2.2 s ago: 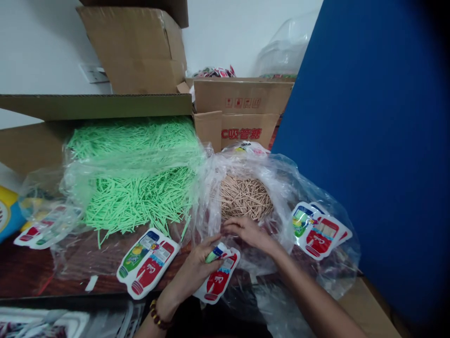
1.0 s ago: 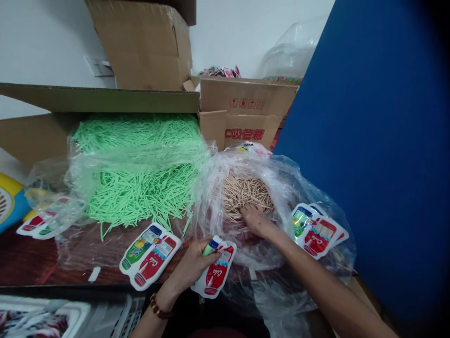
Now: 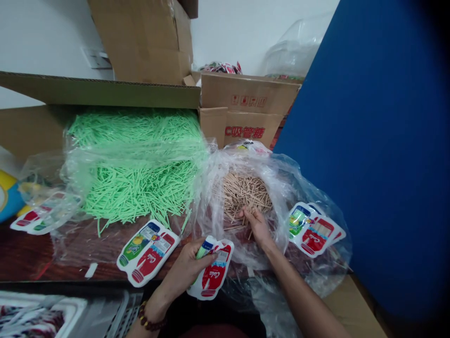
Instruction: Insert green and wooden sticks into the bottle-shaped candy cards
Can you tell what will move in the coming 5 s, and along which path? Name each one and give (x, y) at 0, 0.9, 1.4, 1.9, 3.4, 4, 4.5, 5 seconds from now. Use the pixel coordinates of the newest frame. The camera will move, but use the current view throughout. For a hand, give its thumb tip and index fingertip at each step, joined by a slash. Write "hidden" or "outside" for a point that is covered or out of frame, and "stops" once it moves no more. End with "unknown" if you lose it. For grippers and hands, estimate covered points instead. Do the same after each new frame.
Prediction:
bottle-shaped candy card: (210, 269) (213, 263) (216, 264) (211, 257) (203, 242) (305, 230) (312, 233) (302, 225)
bunch of wooden sticks: (252, 211) (255, 208) (237, 222) (226, 221) (211, 229) hidden hidden hidden
left hand: (219, 253)/(217, 258) (220, 249)/(219, 252) (220, 250)/(223, 247) (215, 242)/(216, 238) (209, 237)/(207, 235) (232, 244)/(236, 239) (204, 245)/(207, 239) (134, 242)/(132, 235)
right hand: (244, 211)/(241, 212) (256, 205)/(255, 202) (238, 217)/(235, 213) (225, 221)/(222, 208) (211, 240)/(210, 227) (320, 231)/(318, 225) (321, 228)/(324, 229) unknown

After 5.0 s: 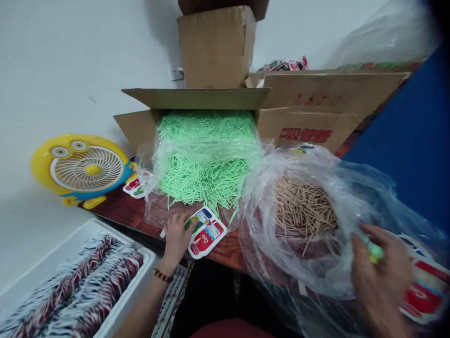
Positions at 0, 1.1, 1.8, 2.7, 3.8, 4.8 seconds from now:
bottle-shaped candy card: (204, 232) (204, 232) (198, 232) (197, 233) (197, 241) (209, 256)
bunch of green sticks: hidden hidden hidden (222, 192) (221, 198) (225, 207)
left hand: (195, 220)/(193, 214) (192, 219)/(193, 216) (190, 219)/(191, 218) (190, 219)/(191, 218) (191, 226)/(192, 228) (205, 229)/(203, 238)

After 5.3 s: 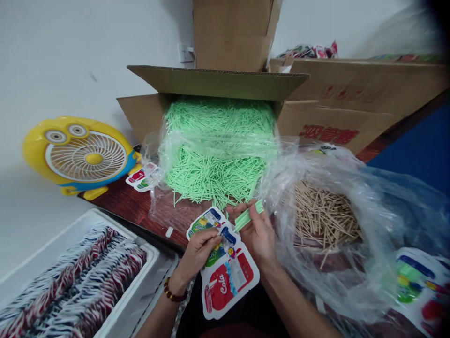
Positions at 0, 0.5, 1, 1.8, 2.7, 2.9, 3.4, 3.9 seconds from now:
bottle-shaped candy card: (227, 272) (233, 274) (234, 257) (234, 239) (244, 235) (248, 236) (252, 259) (271, 269)
bunch of green sticks: (248, 216) (251, 218) (238, 213) (226, 224) (235, 223) (238, 223) hidden hidden
left hand: (220, 237)/(217, 250) (222, 238)/(218, 251) (223, 231)/(224, 234) (222, 221)/(224, 221) (236, 230)/(236, 227) (243, 235)/(241, 227) (261, 245)/(252, 239) (277, 255)/(271, 260)
right hand: (252, 205)/(250, 203) (254, 206)/(251, 209) (234, 216)/(229, 208) (235, 220)/(228, 217) (251, 222)/(249, 225) (252, 223)/(252, 227) (265, 237)/(263, 238) (278, 245)/(281, 252)

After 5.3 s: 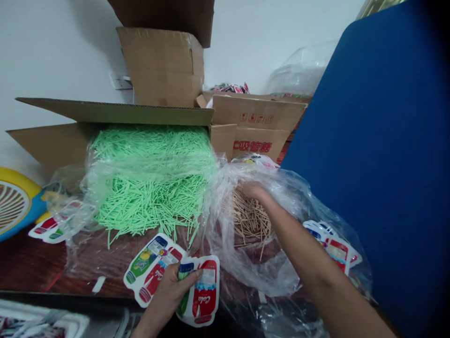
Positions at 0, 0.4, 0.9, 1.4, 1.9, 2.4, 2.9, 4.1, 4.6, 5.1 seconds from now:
bottle-shaped candy card: (198, 290) (199, 289) (201, 289) (205, 292) (218, 289) (228, 287) (228, 285) (226, 261) (230, 256) (241, 250)
bunch of wooden sticks: hidden (250, 193) (257, 200) (257, 231) (260, 227) (247, 238) (247, 243) (235, 252) (240, 248) hidden
left hand: (204, 270)/(197, 284) (206, 270)/(201, 281) (207, 271)/(204, 281) (211, 273)/(207, 282) (223, 270)/(223, 276) (232, 269)/(232, 273) (233, 270)/(234, 270) (229, 250)/(228, 250) (230, 245)/(227, 246) (235, 249)/(229, 249)
right hand: (237, 192)/(240, 191) (244, 195)/(246, 198) (254, 204)/(253, 207) (253, 231)/(249, 232) (262, 217)/(261, 217) (249, 231)/(246, 228) (249, 235)/(247, 232) (241, 243)/(234, 232) (235, 255)/(231, 243) (247, 252)/(243, 250)

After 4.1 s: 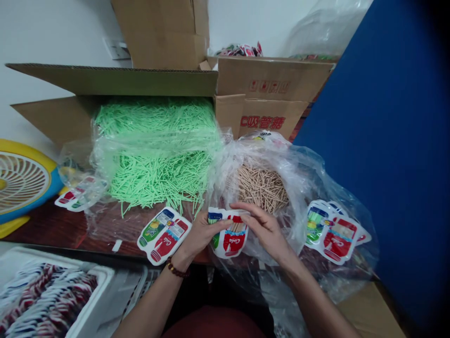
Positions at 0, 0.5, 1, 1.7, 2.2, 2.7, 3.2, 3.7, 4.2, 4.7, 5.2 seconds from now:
bottle-shaped candy card: (228, 233) (231, 228) (243, 223) (364, 230) (331, 234) (306, 229) stops
left hand: (231, 223)/(230, 223) (231, 219)/(229, 220) (237, 222)/(231, 223) (237, 231)/(241, 225) (189, 225)/(190, 221) (160, 224)/(156, 215) (159, 221)/(159, 216) (154, 221)/(156, 217) (150, 220)/(152, 222) stops
right hand: (242, 217)/(236, 207) (236, 228)/(233, 218) (248, 226)/(244, 223) (378, 231)/(382, 228) (340, 226)/(347, 227) (259, 209)/(258, 201) (185, 188)/(186, 189) (187, 186)/(188, 187) (182, 185)/(183, 189) (178, 199)/(179, 199) (182, 194)/(183, 196)

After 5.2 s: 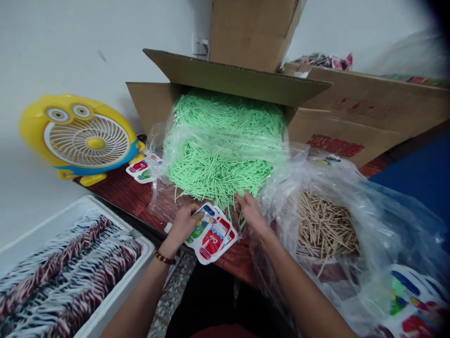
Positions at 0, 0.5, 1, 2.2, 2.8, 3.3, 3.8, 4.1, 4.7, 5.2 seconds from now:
bottle-shaped candy card: (208, 233) (207, 233) (207, 233) (206, 237) (210, 240) (210, 240) (209, 239) (220, 253) (227, 271) (235, 281)
bunch of green sticks: (240, 194) (240, 199) (240, 203) (246, 202) (243, 197) (240, 194) (239, 206) (234, 212) (251, 220) (258, 223)
left hand: (202, 213)/(202, 217) (202, 215)/(203, 217) (204, 214)/(203, 216) (206, 214)/(204, 218) (210, 217)/(207, 221) (209, 217)/(206, 220) (209, 217)/(206, 221) (221, 225)/(216, 227) (228, 236)/(223, 247) (233, 241)/(224, 256)
right hand: (236, 197)/(233, 198) (230, 211)/(228, 211) (236, 204)/(235, 203) (248, 198)/(248, 197) (239, 207)/(235, 208) (239, 196)/(236, 196) (234, 204)/(234, 203) (229, 217)/(230, 220) (248, 213)/(244, 212) (262, 215)/(257, 212)

